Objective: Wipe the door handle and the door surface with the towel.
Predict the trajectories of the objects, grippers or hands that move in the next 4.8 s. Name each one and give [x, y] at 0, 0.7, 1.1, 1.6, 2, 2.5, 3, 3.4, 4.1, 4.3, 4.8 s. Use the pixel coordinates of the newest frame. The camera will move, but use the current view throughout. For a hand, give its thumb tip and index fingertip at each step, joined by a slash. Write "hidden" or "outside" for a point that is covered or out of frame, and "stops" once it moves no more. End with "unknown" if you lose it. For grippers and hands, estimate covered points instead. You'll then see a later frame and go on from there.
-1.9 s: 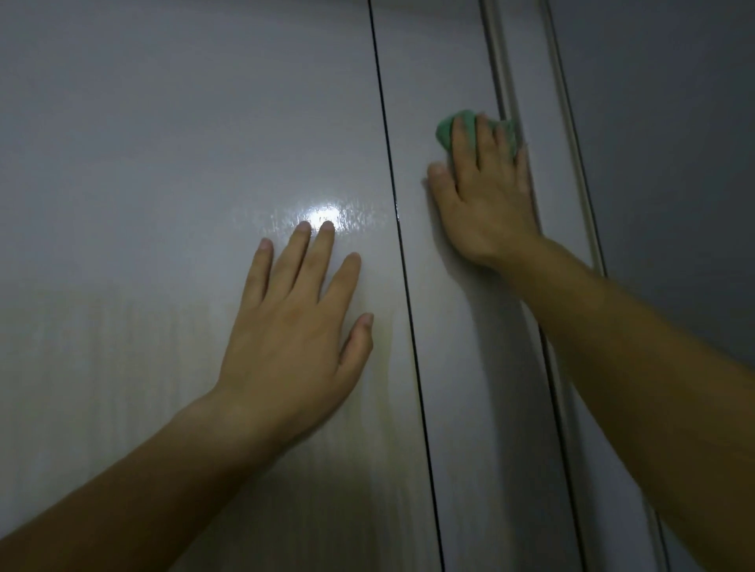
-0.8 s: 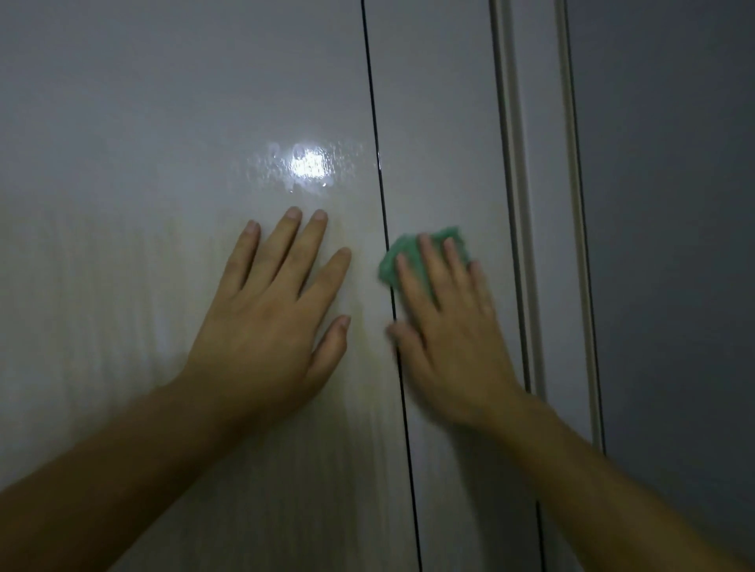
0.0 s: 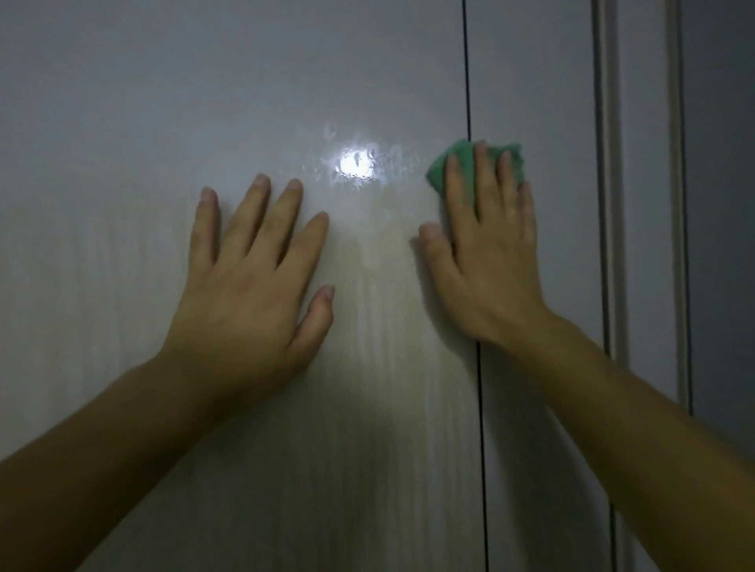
green towel: [475, 172] [360, 165] [303, 150] [396, 334] [268, 271] [194, 150] [255, 322] [215, 325] [43, 306] [62, 192] outside
left hand: [329, 286]/[315, 212] [226, 249]/[213, 167] [212, 249]/[208, 172] [208, 293]/[210, 222] [119, 293]/[103, 216] [59, 313]/[49, 233] [89, 337]/[79, 259] [54, 340]/[29, 251] outside outside outside
right hand: [429, 222]/[455, 153] [339, 227]/[338, 149] [286, 221]/[277, 139] [369, 411]/[367, 335] [253, 359]/[242, 279] [187, 232]/[171, 149] [249, 405]/[224, 327] [208, 411]/[182, 334] [57, 391]/[10, 318] [60, 280]/[44, 193] outside

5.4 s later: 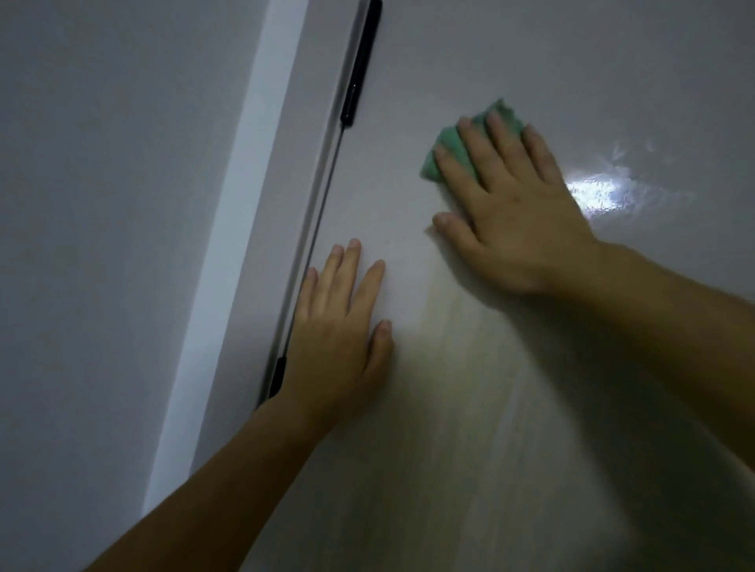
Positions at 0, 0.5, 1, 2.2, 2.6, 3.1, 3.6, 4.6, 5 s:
green towel: [475, 145] [376, 227] [417, 245] [381, 342] [489, 348] [602, 382] [659, 487] outside outside
left hand: [383, 318]/[374, 261] [363, 384]/[348, 321] [351, 393]/[340, 332] [336, 448]/[320, 387] [361, 445]/[346, 382] [446, 449]/[441, 380] [570, 507]/[569, 433] outside outside
right hand: [442, 209]/[446, 143] [374, 283]/[354, 229] [415, 303]/[401, 245] [387, 400]/[365, 345] [481, 411]/[468, 341] [557, 445]/[571, 370] [630, 554]/[620, 473] outside outside

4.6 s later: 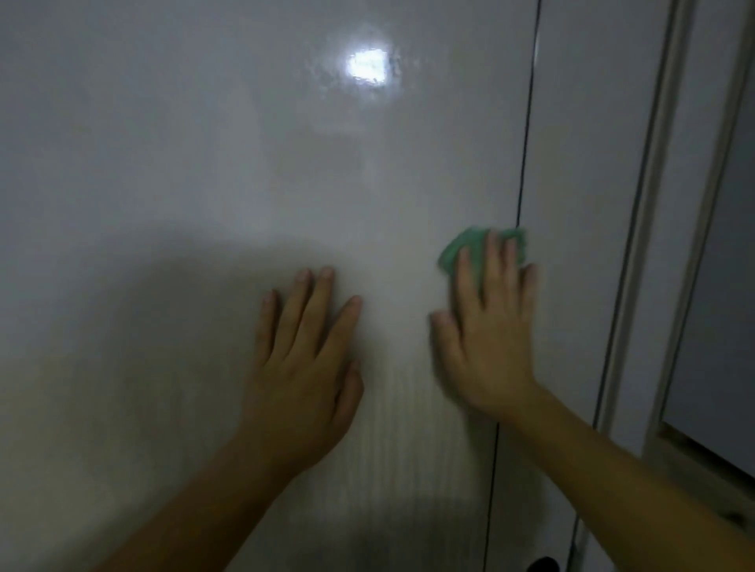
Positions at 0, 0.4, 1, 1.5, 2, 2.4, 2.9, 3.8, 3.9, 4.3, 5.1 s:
green towel: [484, 255] [529, 271] [578, 338] [592, 324] [496, 325] [531, 361] [529, 446] [384, 393] [387, 341] [343, 325] [235, 331]
left hand: [353, 357]/[348, 296] [400, 361]/[392, 297] [432, 370]/[419, 306] [453, 397]/[447, 331] [429, 406]/[422, 346] [430, 416]/[424, 352] [429, 418]/[425, 353] [282, 418]/[276, 346] [284, 417]/[277, 348] [216, 414]/[201, 339] [76, 430]/[45, 355]
right hand: [441, 302]/[469, 242] [482, 310]/[523, 259] [534, 358]/[575, 321] [548, 345]/[590, 312] [457, 367]/[481, 316] [490, 396]/[518, 351] [483, 476]/[519, 431] [367, 448]/[353, 396] [370, 388]/[367, 332] [327, 375]/[322, 317] [226, 388]/[210, 330]

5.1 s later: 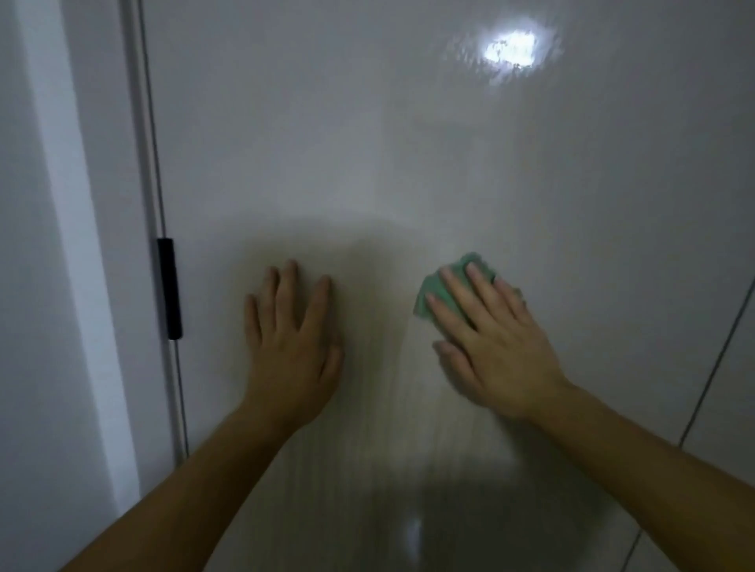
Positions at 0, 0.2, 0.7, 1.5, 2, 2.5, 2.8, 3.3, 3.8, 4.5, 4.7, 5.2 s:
green towel: [458, 289] [410, 348] [360, 303] [241, 281] [220, 295] [243, 368] [203, 362] [320, 381] [398, 382] [484, 414] [554, 399] [601, 442]
left hand: [336, 340]/[319, 280] [328, 342]/[319, 282] [270, 349]/[254, 288] [214, 399]/[203, 352] [218, 423]/[203, 376] [223, 439]/[205, 396] [220, 458]/[200, 412] [259, 438]/[235, 392] [319, 436]/[315, 383] [412, 456]/[417, 403] [445, 461]/[451, 406] [506, 476]/[511, 420]
right hand: [442, 335]/[437, 284] [402, 393]/[384, 346] [353, 345]/[335, 300] [245, 323]/[223, 279] [229, 339]/[202, 298] [251, 408]/[224, 372] [215, 394]/[184, 363] [317, 422]/[296, 382] [388, 417]/[381, 373] [464, 447]/[474, 402] [510, 425]/[542, 384] [561, 470]/[591, 428]

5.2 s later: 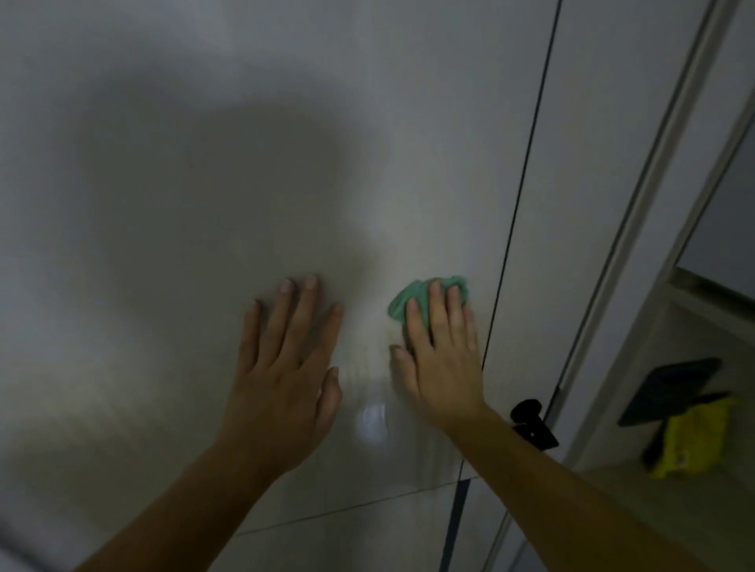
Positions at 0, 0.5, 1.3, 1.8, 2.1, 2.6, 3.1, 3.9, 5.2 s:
green towel: [428, 301] [561, 266] [564, 310] [445, 347] [432, 329] [345, 382] [458, 384] [451, 353] [223, 429]
left hand: [329, 364]/[327, 304] [415, 324]/[406, 263] [425, 317]/[417, 254] [358, 406]/[351, 353] [332, 447]/[329, 399] [321, 483]/[312, 434] [335, 481]/[327, 433] [270, 467]/[254, 422] [204, 484]/[180, 443]
right hand: [396, 340]/[416, 289] [516, 280]/[566, 255] [523, 311]/[574, 302] [402, 370]/[439, 332] [390, 355]/[421, 312] [331, 415]/[327, 372] [421, 392]/[463, 364] [400, 365]/[448, 323] [231, 460]/[200, 428]

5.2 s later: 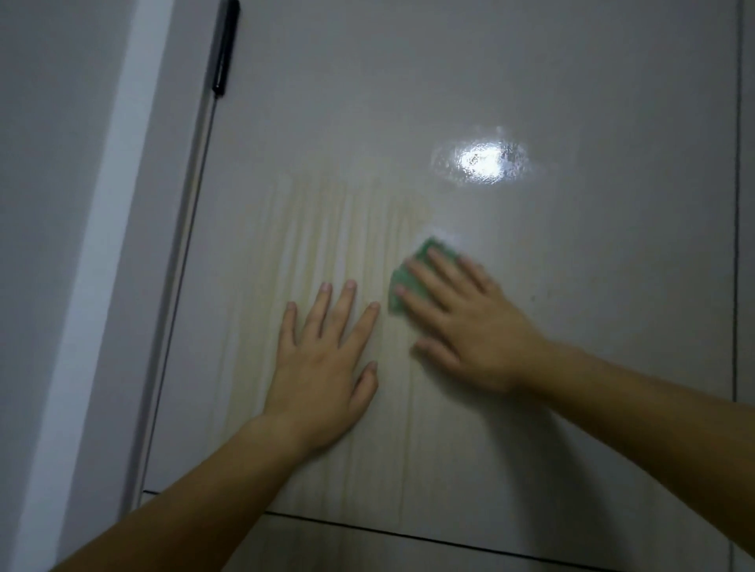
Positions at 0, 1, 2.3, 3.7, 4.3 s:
green towel: [428, 277] [332, 285] [253, 274] [199, 362] [317, 404]
left hand: [371, 364]/[366, 306] [244, 356]/[227, 303] [205, 413]/[198, 348] [193, 502]/[181, 436] [214, 487]/[205, 430]
right hand: [415, 333]/[403, 277] [337, 332]/[314, 289] [256, 315]/[239, 277] [189, 417]/[177, 367] [317, 457]/[296, 404]

